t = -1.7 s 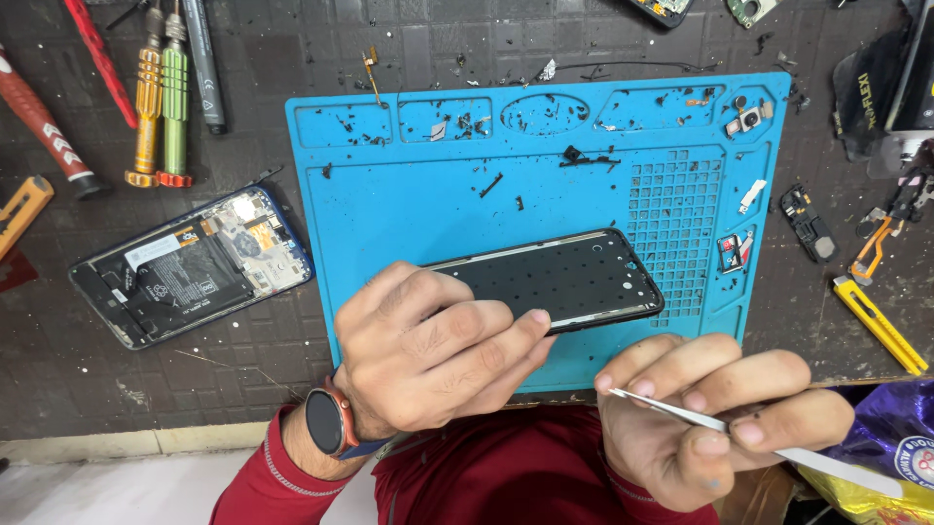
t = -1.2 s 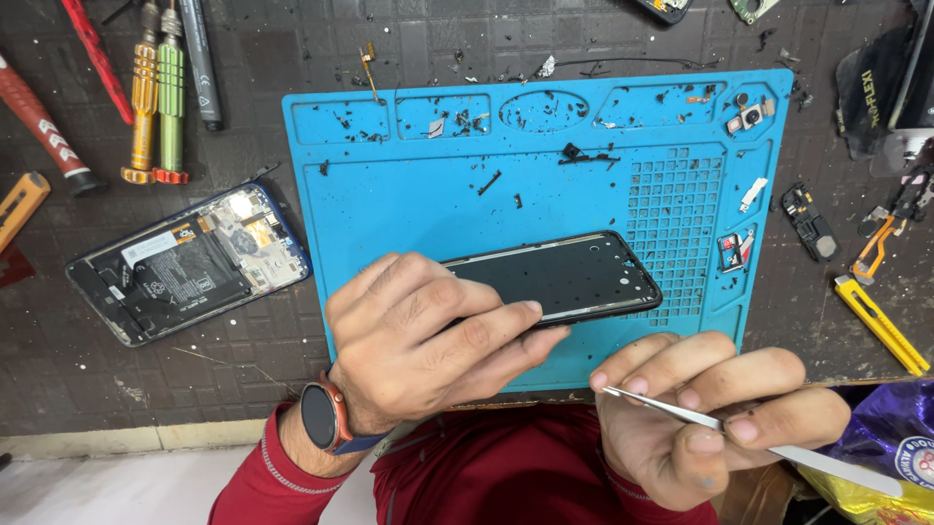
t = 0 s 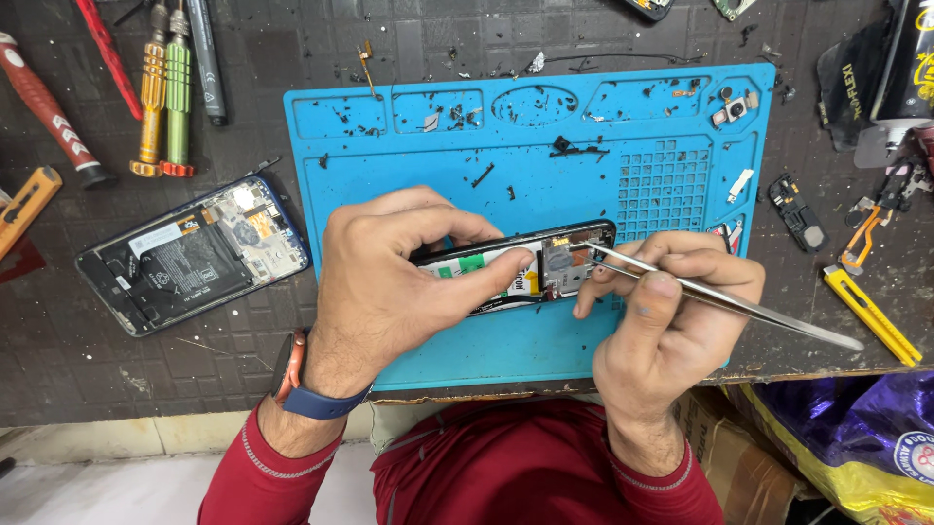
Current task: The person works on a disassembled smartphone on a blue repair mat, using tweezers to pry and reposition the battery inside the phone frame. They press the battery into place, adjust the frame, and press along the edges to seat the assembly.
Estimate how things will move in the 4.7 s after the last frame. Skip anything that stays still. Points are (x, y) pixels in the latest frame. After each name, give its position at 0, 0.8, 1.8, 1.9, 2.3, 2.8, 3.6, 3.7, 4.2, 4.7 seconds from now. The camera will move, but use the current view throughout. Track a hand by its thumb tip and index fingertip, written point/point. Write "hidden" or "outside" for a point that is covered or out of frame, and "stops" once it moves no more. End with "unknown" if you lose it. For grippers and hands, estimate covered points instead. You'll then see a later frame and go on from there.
black phone frame with green and white battery: (493, 273) (488, 270) (489, 269) (489, 269) (488, 268) (487, 268) (499, 247) (500, 245) (495, 260) (495, 262)
metal tweezers: (722, 299) (697, 278) (694, 283) (691, 283) (688, 286) (683, 283) (688, 212) (685, 212) (691, 240) (699, 247)
left hand: (517, 257)/(488, 235) (516, 249)/(487, 227) (517, 245)/(488, 223) (518, 244)/(487, 224) (517, 243)/(486, 223) (515, 243)/(487, 221) (524, 223)/(497, 195) (521, 220)/(498, 196) (521, 236)/(497, 214) (525, 239)/(499, 217)
right hand: (658, 281)/(673, 269) (623, 248)/(651, 248) (612, 249)/(645, 249) (610, 250)/(644, 251) (606, 247)/(642, 253) (600, 245)/(638, 242) (610, 205)/(636, 194) (608, 206)/(634, 195) (612, 228)/(643, 217) (613, 232)/(644, 220)

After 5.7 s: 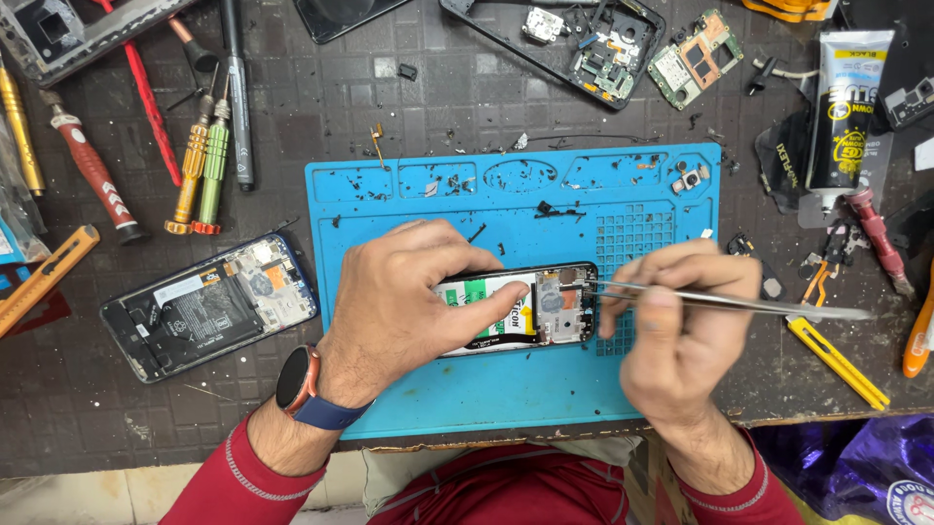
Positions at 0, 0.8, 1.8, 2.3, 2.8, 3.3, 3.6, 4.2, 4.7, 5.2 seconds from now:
black phone frame with green and white battery: (489, 311) (483, 307) (500, 334) (506, 349) (509, 348) (509, 348) (512, 345) (511, 347) (508, 346) (506, 354)
metal tweezers: (730, 302) hidden (875, 292) stops
long black side button: (477, 232) (477, 232) (477, 232) (474, 246) (564, 217) (590, 311) (572, 322) (566, 326) (566, 321) hidden
left hand: (512, 291)/(488, 270) (503, 290)/(482, 268) (511, 333)/(492, 307) (520, 356)/(500, 334) (525, 354)/(504, 335) (528, 354)/(509, 332) stops
right hand: (653, 285)/(677, 276) outside (598, 256)/(589, 232) (503, 251)/(508, 240) (581, 235)/(586, 207) (611, 322)/(614, 303) (586, 328)/(587, 307) (579, 337)/(580, 322) (589, 336)/(587, 305) (594, 332)/(578, 318)

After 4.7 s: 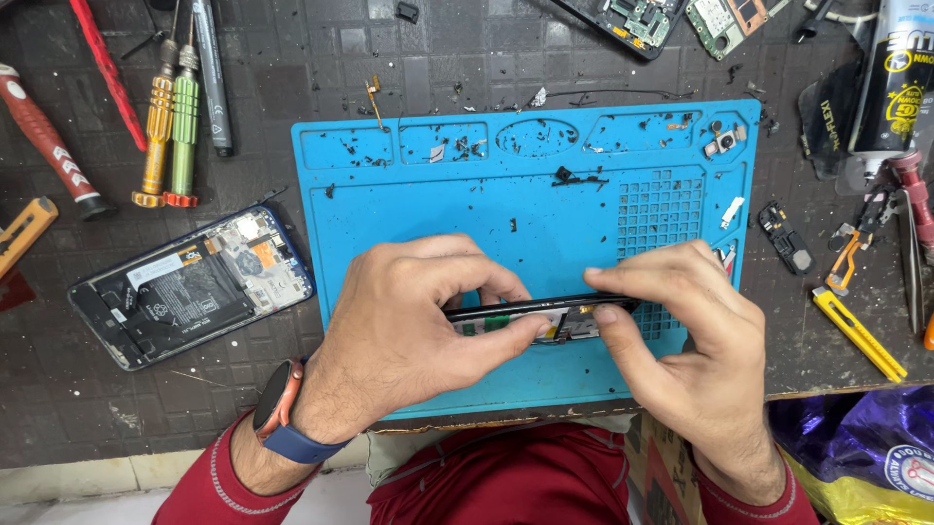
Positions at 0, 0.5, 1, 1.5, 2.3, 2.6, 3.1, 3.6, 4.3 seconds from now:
short black side button: (512, 225) (512, 225) (512, 225) (518, 215) (572, 227) (593, 211) (572, 245) (541, 288) (543, 286)
left hand: (533, 325)/(513, 302) (538, 325)/(518, 303) (535, 321)/(515, 299) (531, 317)/(507, 294) (532, 313)/(508, 283) (532, 314)/(507, 282) (532, 313)/(506, 281) (529, 308)/(512, 280) (535, 308)/(516, 282)
right hand: (601, 310)/(602, 278) (607, 306)/(592, 291) (546, 239)/(523, 218) (540, 209)/(532, 193) (592, 227)/(586, 209) (601, 219)/(611, 203) (593, 252)/(587, 238) (557, 298)/(557, 278) (566, 295)/(561, 271)

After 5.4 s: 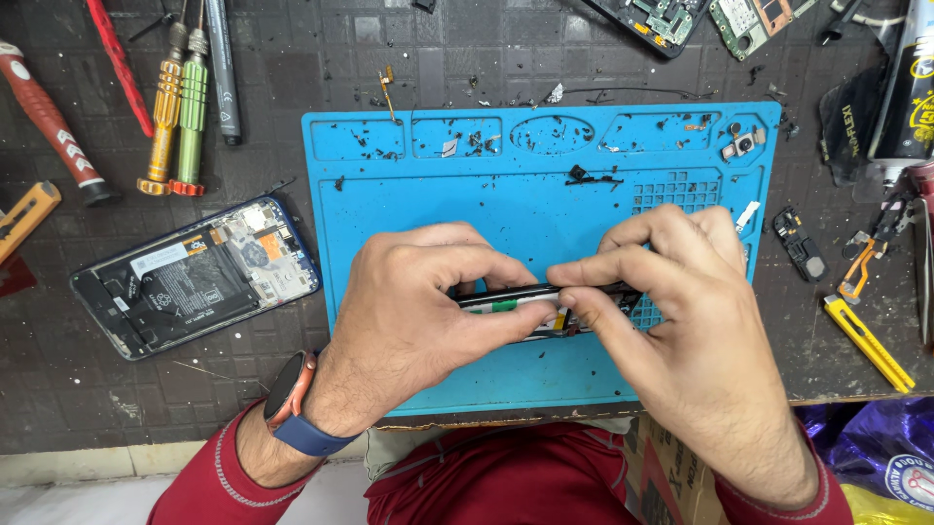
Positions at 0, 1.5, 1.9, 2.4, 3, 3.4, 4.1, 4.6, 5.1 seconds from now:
black phone frame with green and white battery: (521, 312) (523, 310) (525, 310) (526, 312) (525, 303) (525, 300) (531, 298) stops
short black side button: (555, 287) (553, 284) (556, 282) (570, 268) (643, 141) (655, 182) (563, 263) (564, 272) (566, 272)
left hand: (542, 311)/(522, 279) (544, 311)/(525, 280) (546, 308)/(527, 278) (545, 312)/(530, 281) (538, 299)/(529, 272) (532, 298)/(525, 270) (543, 299)/(535, 266) stops
right hand: (572, 299)/(566, 272) (565, 289)/(570, 275) (571, 294)/(571, 274) (589, 272)/(593, 257) (662, 139)/(652, 118) (680, 168)/(692, 144) (577, 277)/(576, 250) (579, 284)/(578, 264) (584, 286)/(586, 267)

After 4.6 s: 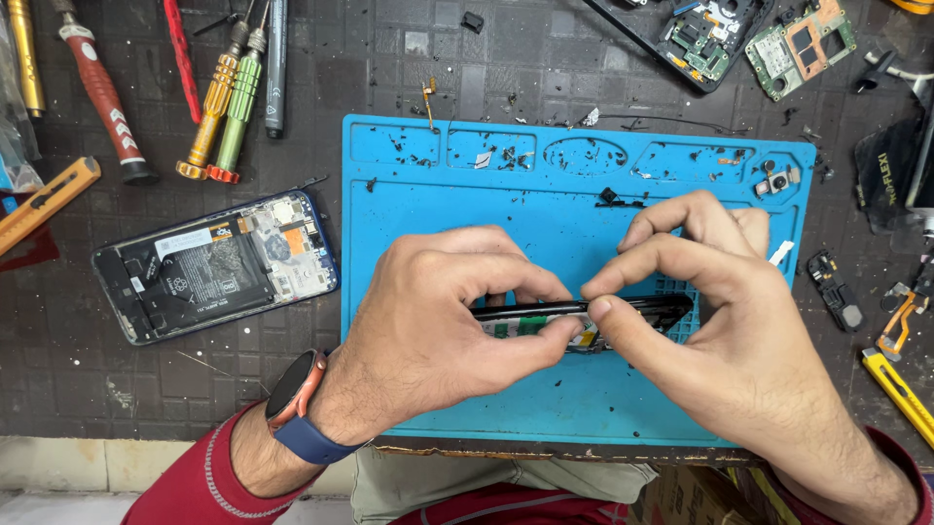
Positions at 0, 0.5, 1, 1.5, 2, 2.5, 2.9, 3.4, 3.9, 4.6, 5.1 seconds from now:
black phone frame with green and white battery: (555, 324) (556, 325) (555, 324) (551, 324) (542, 323) (537, 321) (537, 324) (533, 323) stops
left hand: (567, 328)/(560, 296) (568, 329)/(560, 297) (565, 324)/(557, 293) (565, 323)/(556, 289) (558, 320)/(546, 288) (552, 313)/(538, 280) (554, 316)/(537, 284) (549, 316)/(536, 279) (545, 309)/(533, 272) (520, 385)/(544, 275) (516, 388)/(542, 265)
right hand: (600, 316)/(601, 295) (605, 318)/(608, 298) (632, 316)/(622, 287) (622, 312)/(609, 299) (615, 310)/(597, 302) (670, 285)/(634, 277) (674, 287)/(642, 283) (651, 295)/(653, 271) (646, 294)/(653, 264) (653, 291)/(659, 253) (665, 206)/(675, 182)

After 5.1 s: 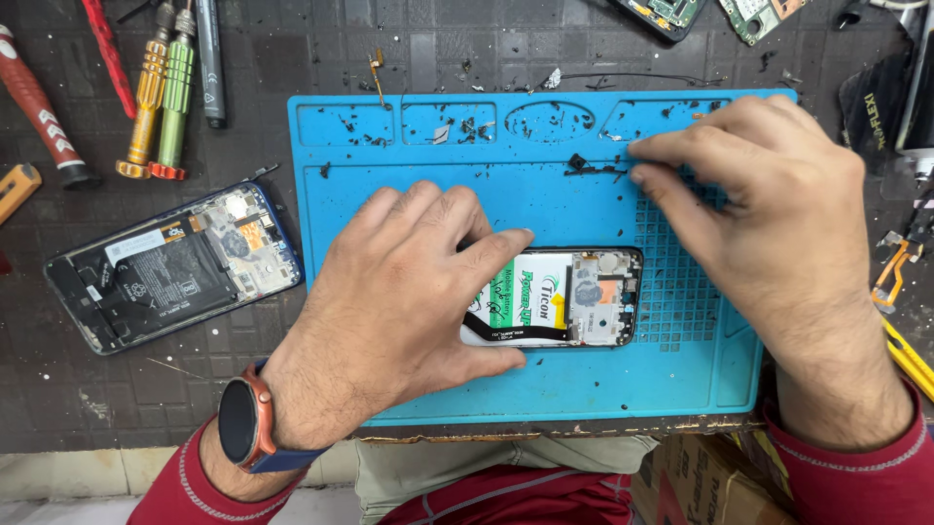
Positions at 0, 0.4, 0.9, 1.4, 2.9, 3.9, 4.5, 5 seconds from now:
black phone frame with green and white battery: (511, 298) (509, 297) (509, 298) (506, 300) (506, 300) (510, 304) (521, 315) (518, 314)
thin black flex strip: (598, 171) (596, 179) (589, 180) (621, 183) (581, 279) (625, 221) (619, 249) (606, 261)
left hand: (503, 369)/(520, 242) (503, 371)/(516, 246) (504, 372)/(519, 244) (531, 382)/(527, 231) (561, 320)/(554, 272) (519, 372)/(517, 229) (523, 380)/(517, 264) (523, 376)/(515, 264)
right hand: (644, 170)/(651, 144) (639, 174)/(653, 162) (622, 181)/(628, 165) (647, 185)/(657, 164) (618, 280)/(628, 251) (660, 236)/(674, 214) (667, 267)/(662, 235) (653, 279)/(642, 257)

